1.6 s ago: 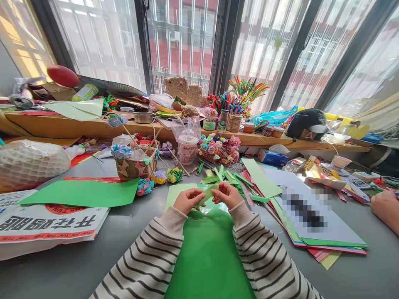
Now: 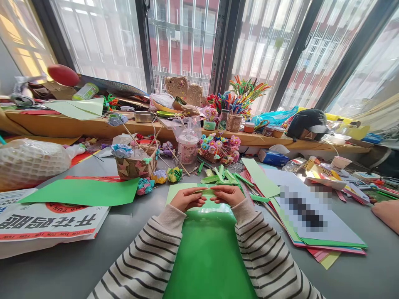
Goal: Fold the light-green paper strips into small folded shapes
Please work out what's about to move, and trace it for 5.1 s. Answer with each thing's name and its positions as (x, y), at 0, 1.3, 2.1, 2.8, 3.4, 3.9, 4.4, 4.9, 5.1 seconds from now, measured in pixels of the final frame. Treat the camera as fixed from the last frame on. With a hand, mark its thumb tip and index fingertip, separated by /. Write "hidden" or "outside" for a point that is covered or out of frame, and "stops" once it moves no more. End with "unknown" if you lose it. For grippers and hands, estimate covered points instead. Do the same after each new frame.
narrow folded light-green paper strip: (208, 193) (205, 191) (204, 187) (202, 187) (205, 191) (216, 193) (220, 188) hidden hidden
light-green paper square: (181, 194) (181, 194) (181, 194) (181, 194) (181, 194) (181, 194) (187, 197) (197, 203) (199, 191)
left hand: (205, 195)/(207, 189) (205, 193)/(201, 186) (203, 190)/(196, 183) (202, 189)/(193, 183) (201, 190)/(194, 182) (184, 190)/(179, 182) (189, 196)/(175, 181) (187, 191)/(185, 179) (190, 185)/(186, 180)
right hand: (215, 193)/(211, 189) (212, 193)/(213, 188) (217, 186)/(215, 189) (218, 184)/(219, 193) (210, 193)/(211, 197) (219, 191)/(223, 195) (226, 188)/(223, 184) (211, 194)/(212, 192) (212, 193)/(215, 184)

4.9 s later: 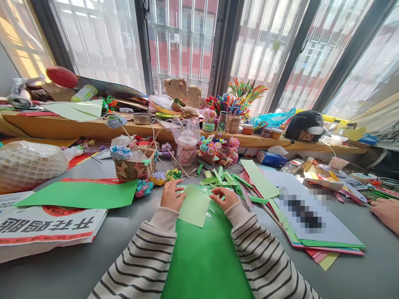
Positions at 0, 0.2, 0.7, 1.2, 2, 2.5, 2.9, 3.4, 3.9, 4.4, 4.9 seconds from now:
light-green paper square: (195, 205) (197, 194) (206, 189) (203, 187) (209, 201) (210, 203) (210, 203) (211, 205) (211, 205) (209, 200) (204, 193)
left hand: (186, 193)/(184, 181) (189, 187)/(184, 182) (199, 193)/(198, 191) (198, 187)/(201, 190) (207, 201)/(207, 203) (208, 200)/(208, 204) (207, 201)/(207, 203) (208, 202)/(209, 201) (207, 202)/(205, 204) (205, 197)/(202, 198) (200, 192)/(198, 193)
right hand: (210, 196)/(211, 194) (210, 195)/(214, 186) (216, 189)/(213, 183) (219, 194)/(209, 184) (211, 191)/(209, 189) (212, 191)/(213, 197) (212, 191)/(215, 198) (211, 192)/(215, 199) (210, 193)/(217, 200) (209, 194)/(214, 199) (207, 198)/(210, 201)

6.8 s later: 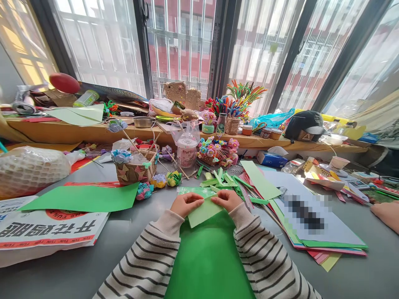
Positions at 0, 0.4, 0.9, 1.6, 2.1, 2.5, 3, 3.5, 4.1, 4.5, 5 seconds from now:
light-green paper square: (204, 211) (206, 215) (205, 212) (214, 202) (208, 203) (208, 202) (211, 196) (206, 200) (212, 192) (206, 197) (208, 196)
left hand: (204, 202)/(202, 200) (207, 206)/(206, 205) (206, 204)/(204, 203) (204, 198)/(203, 201) (202, 197)/(202, 199) (203, 199)/(205, 198) (195, 191)/(197, 190) (201, 197)/(204, 196) (191, 189)/(193, 186) (198, 195)/(201, 193) (198, 195)/(200, 193)
right hand: (211, 199)/(215, 203) (209, 201)/(209, 204) (216, 191)/(215, 192) (222, 186)/(221, 189) (217, 188)/(217, 193) (213, 194)/(211, 192) (218, 190)/(217, 191) (210, 197)/(208, 196) (218, 189)/(216, 190) (214, 193)/(211, 193) (216, 192)/(213, 191)

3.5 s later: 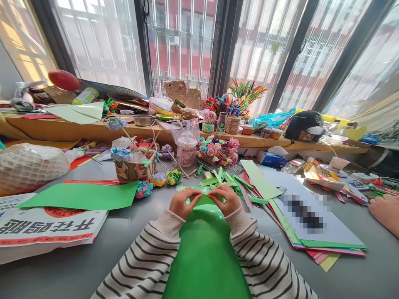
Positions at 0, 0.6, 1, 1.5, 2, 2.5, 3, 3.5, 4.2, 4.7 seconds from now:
light-green paper square: (205, 199) (212, 191) (206, 196) (207, 195) (208, 186) (208, 197) (207, 199) (206, 198) (201, 198) (203, 213)
left hand: (200, 196)/(203, 195) (190, 188)/(192, 185) (198, 194)/(200, 192) (197, 194)/(199, 192) (194, 188)/(194, 187) (204, 199)/(204, 200) (204, 198)/(202, 201) (202, 196)/(200, 198) (200, 193)/(199, 193) (204, 196)/(203, 197)
right hand: (210, 196)/(207, 196) (218, 189)/(216, 189) (213, 192)/(211, 193) (216, 191)/(213, 191) (215, 189)/(215, 192) (213, 192)/(213, 195) (211, 194)/(212, 197) (211, 193)/(211, 198) (210, 194)/(209, 199) (208, 195)/(209, 201)

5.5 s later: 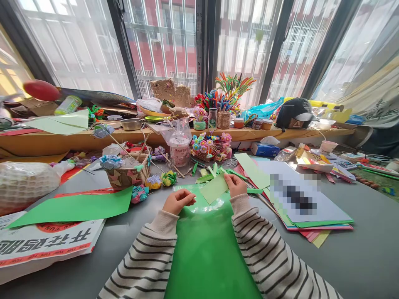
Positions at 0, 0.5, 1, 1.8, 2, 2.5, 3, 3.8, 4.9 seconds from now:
light-green paper square: (214, 189) (200, 197) (200, 193) (201, 195) (200, 195) (201, 196) (199, 199) (202, 210) (204, 212)
left hand: (196, 194)/(194, 198) (198, 193)/(197, 196) (205, 201)/(199, 181) (204, 198)/(198, 182) (204, 198)/(197, 182) (203, 198)/(198, 182) (198, 193)/(195, 187) (200, 198)/(201, 196) (201, 193)/(197, 198)
right hand: (225, 175)/(222, 178) (209, 185)/(209, 188) (209, 185)/(209, 187) (203, 191)/(203, 190) (203, 190)/(204, 193) (203, 189)/(207, 195) (208, 186)/(208, 189) (207, 193)/(205, 188) (207, 189)/(206, 186)

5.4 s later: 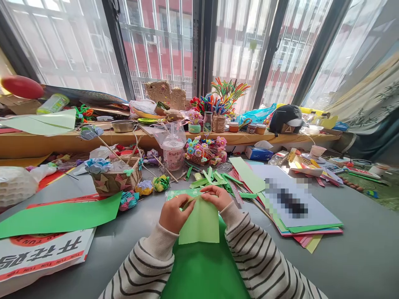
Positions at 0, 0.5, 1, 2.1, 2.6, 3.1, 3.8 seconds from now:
light-green paper square: (199, 221) (196, 220) (195, 209) (195, 196) (195, 197) (200, 192) (196, 193)
left hand: (195, 201)/(194, 206) (196, 198)/(194, 202) (195, 192)/(196, 191) (187, 197)/(191, 194) (187, 197)/(191, 195) (181, 194)/(184, 190) (188, 199)/(190, 196)
right hand: (202, 196)/(201, 192) (200, 198)/(203, 193) (197, 197)/(198, 198) (205, 192)/(198, 192) (202, 195)/(198, 195) (208, 192)/(203, 192) (209, 190)/(205, 187)

